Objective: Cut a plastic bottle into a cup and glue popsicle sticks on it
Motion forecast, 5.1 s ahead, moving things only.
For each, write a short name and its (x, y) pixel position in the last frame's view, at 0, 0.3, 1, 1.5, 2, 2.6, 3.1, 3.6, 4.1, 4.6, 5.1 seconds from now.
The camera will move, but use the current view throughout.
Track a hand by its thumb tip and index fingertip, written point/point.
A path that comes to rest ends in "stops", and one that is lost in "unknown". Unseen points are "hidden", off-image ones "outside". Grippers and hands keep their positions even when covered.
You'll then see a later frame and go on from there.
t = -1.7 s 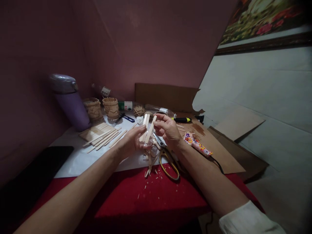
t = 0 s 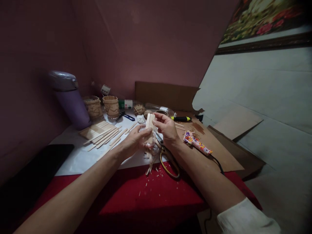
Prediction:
clear plastic bottle cup with glued sticks: (149, 133) (149, 133) (141, 125) (138, 121) (138, 122) (133, 120) (134, 119) (135, 120) (141, 123) (148, 127) (149, 128)
wooden popsicle stick: (152, 128) (151, 128) (143, 121) (139, 117) (139, 118) (135, 115) (136, 115) (137, 116) (142, 119) (152, 126) (154, 128)
left hand: (155, 128)/(153, 126) (156, 129)/(153, 125) (147, 122)/(142, 118) (143, 119)/(137, 116) (143, 119)/(138, 116) (138, 117)/(131, 114) (140, 117)/(133, 115) (140, 118)/(136, 116) (144, 121)/(144, 118) (153, 130)/(150, 120) (154, 131)/(150, 119)
right hand: (151, 120)/(153, 114) (151, 120)/(153, 114) (155, 118)/(154, 113) (147, 129)/(140, 122) (148, 128)/(141, 122) (146, 136)/(139, 130) (148, 133)/(139, 126) (150, 132)/(140, 124) (154, 122)/(152, 120) (151, 120)/(148, 121) (148, 122)/(148, 125)

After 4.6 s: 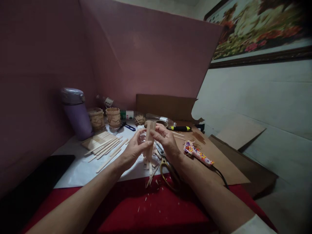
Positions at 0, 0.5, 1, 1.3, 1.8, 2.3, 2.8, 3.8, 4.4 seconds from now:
clear plastic bottle cup with glued sticks: (148, 137) (149, 139) (148, 138) (148, 138) (149, 138) (150, 137) (132, 130) (137, 139) (137, 140)
wooden popsicle stick: (152, 136) (153, 138) (153, 137) (152, 137) (153, 137) (153, 137) (137, 130) (141, 140) (142, 141)
left hand: (153, 140)/(150, 130) (154, 141)/(150, 129) (153, 140)/(149, 128) (153, 141)/(149, 128) (153, 142)/(149, 128) (152, 141)/(148, 127) (139, 133)/(130, 124) (143, 143)/(137, 131) (144, 143)/(139, 133)
right hand: (150, 131)/(148, 132) (148, 132)/(147, 135) (148, 133)/(148, 137) (147, 134)/(148, 138) (147, 135)/(148, 138) (148, 134)/(148, 135) (142, 156)/(142, 160) (151, 150)/(149, 152) (143, 131)/(139, 130)

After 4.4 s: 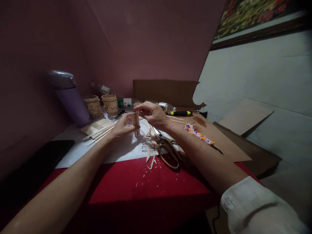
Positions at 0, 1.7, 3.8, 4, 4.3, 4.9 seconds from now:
clear plastic bottle cup with glued sticks: (134, 124) hidden hidden hidden hidden (129, 115)
wooden popsicle stick: (138, 124) (139, 125) (138, 125) (138, 125) (138, 125) (130, 112)

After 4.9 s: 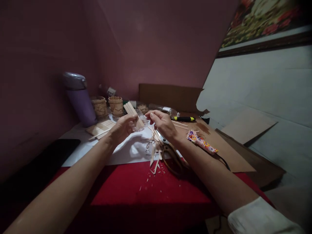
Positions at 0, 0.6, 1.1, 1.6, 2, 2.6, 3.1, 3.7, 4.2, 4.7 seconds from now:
clear plastic bottle cup with glued sticks: (136, 118) (135, 120) (134, 120) (137, 127) (138, 127) (138, 126) (139, 127) (140, 127) (140, 128) (145, 126)
wooden popsicle stick: (137, 115) (136, 116) (136, 117) (141, 126) (143, 127) (144, 126) (144, 126) (144, 127) (144, 128) (147, 122)
left hand: (139, 116)/(139, 117) (139, 116)/(138, 117) (141, 117)/(137, 119) (145, 130)/(138, 118) (142, 122)/(136, 114) (145, 131)/(138, 116) (144, 123)/(137, 115) (146, 133)/(142, 117) (147, 132)/(141, 118) (151, 122)/(153, 122)
right hand: (150, 114)/(145, 118) (145, 122)/(142, 121) (141, 125)/(143, 122) (158, 111)/(154, 117) (160, 110)/(155, 116) (157, 111)/(154, 119) (157, 111)/(154, 119) (150, 118)/(144, 115) (147, 123)/(139, 114) (149, 114)/(143, 107)

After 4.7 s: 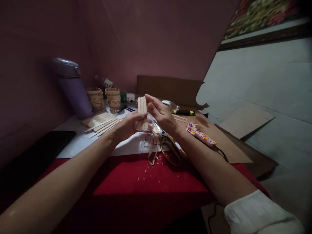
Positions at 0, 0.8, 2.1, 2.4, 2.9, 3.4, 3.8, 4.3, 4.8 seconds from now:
clear plastic bottle cup with glued sticks: (142, 117) (147, 122) (140, 115) (137, 115) (136, 113) (130, 108) (135, 115) (137, 119) (137, 119)
wooden popsicle stick: (145, 112) (150, 119) (140, 110) (137, 110) (136, 108) (134, 105) (140, 113) (141, 119) (141, 118)
left hand: (149, 113)/(152, 114) (156, 119)/(155, 119) (144, 110)/(146, 109) (143, 109)/(141, 111) (143, 108)/(140, 110) (139, 106)/(130, 104) (143, 115)/(135, 110) (143, 122)/(134, 110) (127, 102)/(126, 103)
right hand: (147, 103)/(141, 97) (152, 99)/(150, 104) (146, 107)/(144, 103) (143, 113)/(139, 118) (150, 109)/(140, 116) (160, 100)/(150, 113) (167, 105)/(159, 117) (166, 106)/(158, 117) (162, 107)/(159, 113)

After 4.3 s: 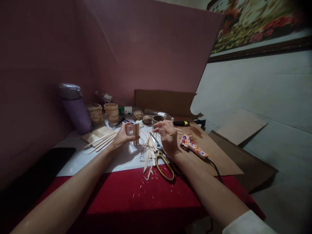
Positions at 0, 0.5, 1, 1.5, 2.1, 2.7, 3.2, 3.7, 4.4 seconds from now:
floral hot glue gun: (192, 146) (192, 146) (192, 146) (190, 142) (191, 140) (178, 130) (174, 132) (186, 127) (205, 130)
left hand: (140, 136)/(132, 124) (124, 120)/(124, 118) (131, 124)/(129, 118) (134, 127)/(134, 119) (134, 127)/(134, 119) (182, 133)/(177, 138) (179, 137)/(172, 142) (162, 130)/(160, 136) (170, 128)/(168, 133)
right hand: (159, 124)/(153, 133) (156, 124)/(154, 129) (150, 128)/(151, 135) (188, 143)/(188, 139) (189, 146)/(187, 140) (176, 147)/(178, 128) (168, 151)/(175, 131) (192, 144)/(186, 133) (206, 132)/(198, 132)

